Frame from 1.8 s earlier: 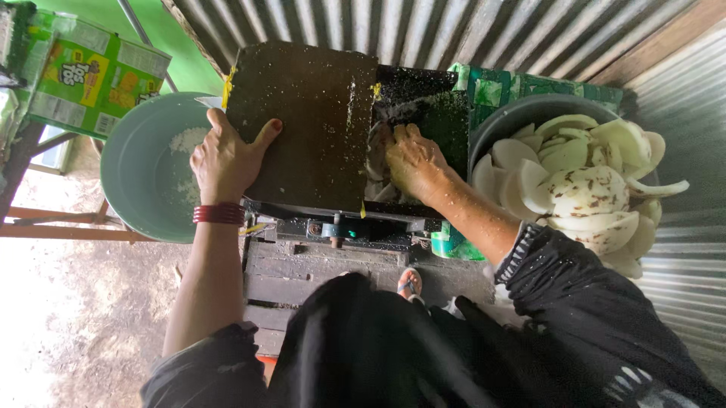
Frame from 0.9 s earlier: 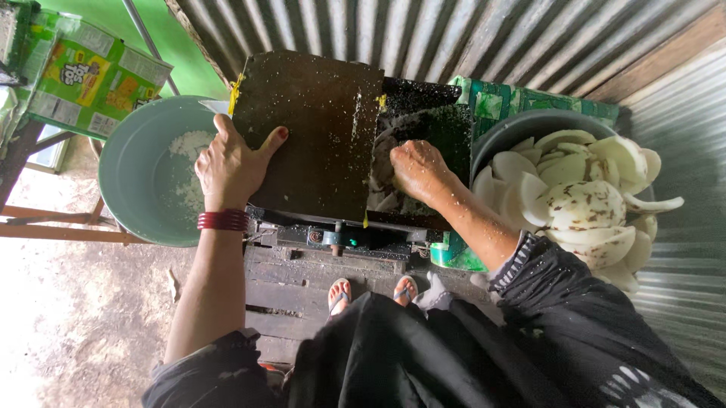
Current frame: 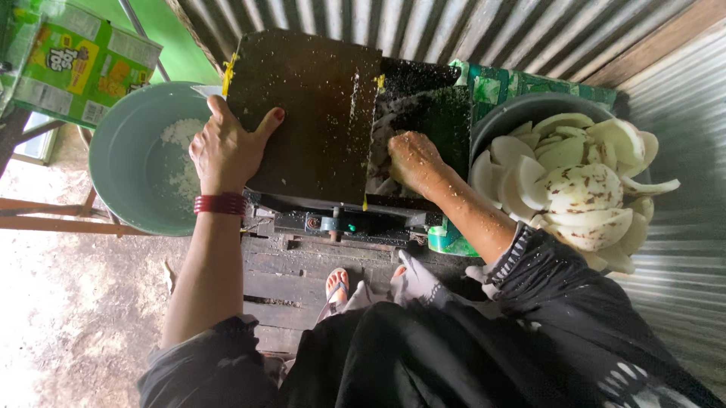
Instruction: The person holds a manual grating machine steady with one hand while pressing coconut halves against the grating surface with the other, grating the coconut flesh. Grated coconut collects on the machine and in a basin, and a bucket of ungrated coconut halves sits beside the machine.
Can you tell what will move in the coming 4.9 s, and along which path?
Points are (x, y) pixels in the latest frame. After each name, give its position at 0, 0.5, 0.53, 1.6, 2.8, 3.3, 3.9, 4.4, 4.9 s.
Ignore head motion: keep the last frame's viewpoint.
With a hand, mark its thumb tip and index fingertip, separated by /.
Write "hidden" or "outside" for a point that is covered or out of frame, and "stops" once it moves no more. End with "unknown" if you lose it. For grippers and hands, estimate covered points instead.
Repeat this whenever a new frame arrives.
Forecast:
right hand: (401, 158)/(402, 159) (390, 167)/(393, 168) (389, 168)/(392, 168) (415, 157)/(401, 159) (414, 144)/(418, 148) (404, 152)/(407, 158) (403, 154)/(418, 152) (390, 160)/(398, 159) (385, 164)/(391, 159)

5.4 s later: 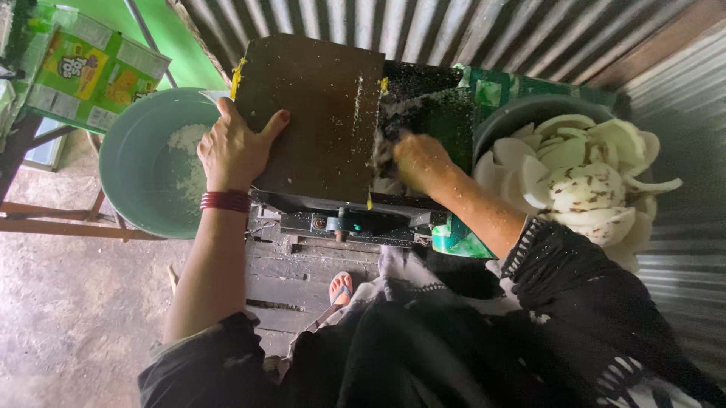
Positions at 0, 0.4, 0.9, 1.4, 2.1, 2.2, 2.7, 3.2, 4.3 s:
curved white coconut piece: (533, 182) (533, 182) (533, 182) (533, 182) (533, 182) (533, 182) (533, 182) (532, 185) (412, 148)
right hand: (407, 162)/(407, 160) (402, 155)/(405, 156) (394, 160)/(397, 155) (413, 153)/(412, 154) (397, 162)/(399, 162) (397, 163)/(398, 164) (389, 158)/(391, 155) (508, 192)/(528, 151) (399, 119)/(400, 93)

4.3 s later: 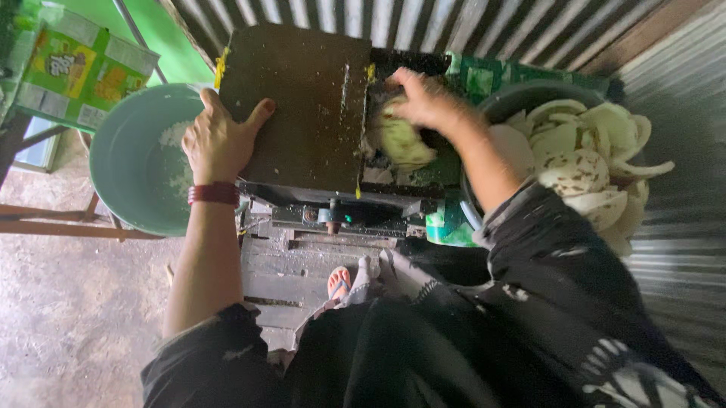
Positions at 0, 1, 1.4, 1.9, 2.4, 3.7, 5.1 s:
curved white coconut piece: (402, 136) (390, 117) (386, 124) (383, 126) (381, 128) (382, 125) (387, 133)
right hand: (390, 109)/(390, 83) (405, 136)/(402, 102) (399, 148)/(399, 126) (394, 153)/(396, 143) (390, 146)/(389, 133) (392, 140)/(402, 138) (404, 148)/(397, 121)

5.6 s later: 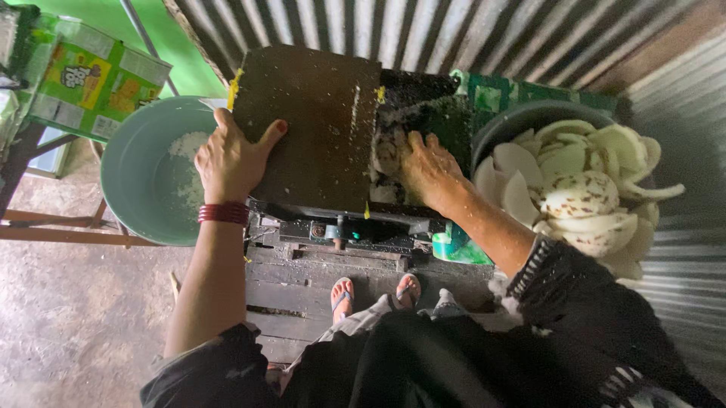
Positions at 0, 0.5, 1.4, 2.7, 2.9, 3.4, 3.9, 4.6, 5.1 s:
right hand: (421, 171)/(414, 156) (429, 150)/(419, 142) (405, 167)/(409, 159) (416, 160)/(415, 159) (414, 163)/(410, 163) (415, 160)/(411, 157) (402, 171)/(406, 162) (394, 173)/(398, 159) (391, 175)/(405, 164)

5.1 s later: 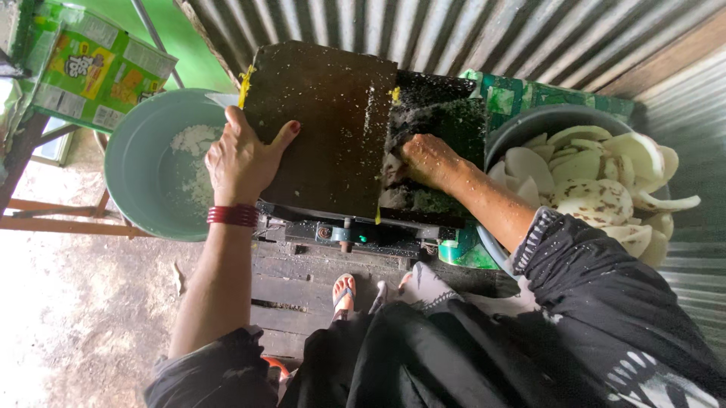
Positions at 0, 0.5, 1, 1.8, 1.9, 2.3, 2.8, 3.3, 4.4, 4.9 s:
curved white coconut piece: (395, 165) (393, 162) (406, 151) (394, 170) (393, 171) (391, 174) hidden hidden hidden hidden
oval white coconut piece: (528, 165) (528, 165) (528, 165) (528, 165) (528, 165) (528, 165) (528, 165) (522, 167) (426, 124) (410, 140)
left hand: (295, 126)/(236, 121) (297, 124)/(236, 119) (294, 121)/(233, 116) (294, 123)/(233, 117) (294, 125)/(235, 119) (295, 124)/(237, 121) (286, 125)/(222, 118) (280, 120)/(221, 117) (291, 119)/(232, 115) (291, 121)/(233, 120)
right hand: (398, 175)/(413, 164) (393, 174)/(400, 163) (413, 154)/(429, 142) (415, 172)/(417, 169) (414, 173)/(414, 170) (398, 176)/(405, 173) (390, 172)/(390, 166) (503, 150)/(505, 138) (447, 130)/(453, 84) (404, 143)/(409, 119)

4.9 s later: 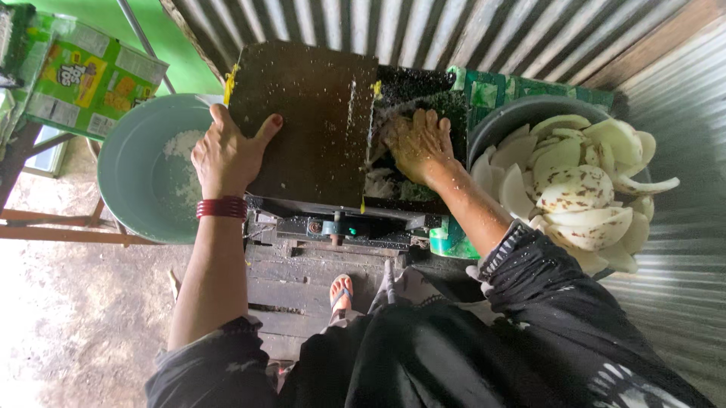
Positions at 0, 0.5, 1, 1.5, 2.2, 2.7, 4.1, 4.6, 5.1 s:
oval white coconut piece: (397, 136) (398, 133) (390, 140) (390, 136) (386, 148) (383, 158) (382, 151) stops
right hand: (391, 140)/(396, 116) (397, 136)/(396, 105) (391, 148)/(395, 121) (404, 136)/(414, 146) (398, 164)/(401, 160) (394, 167)/(393, 167) (397, 158)/(399, 154) (409, 149)/(414, 144) (403, 154)/(405, 150)

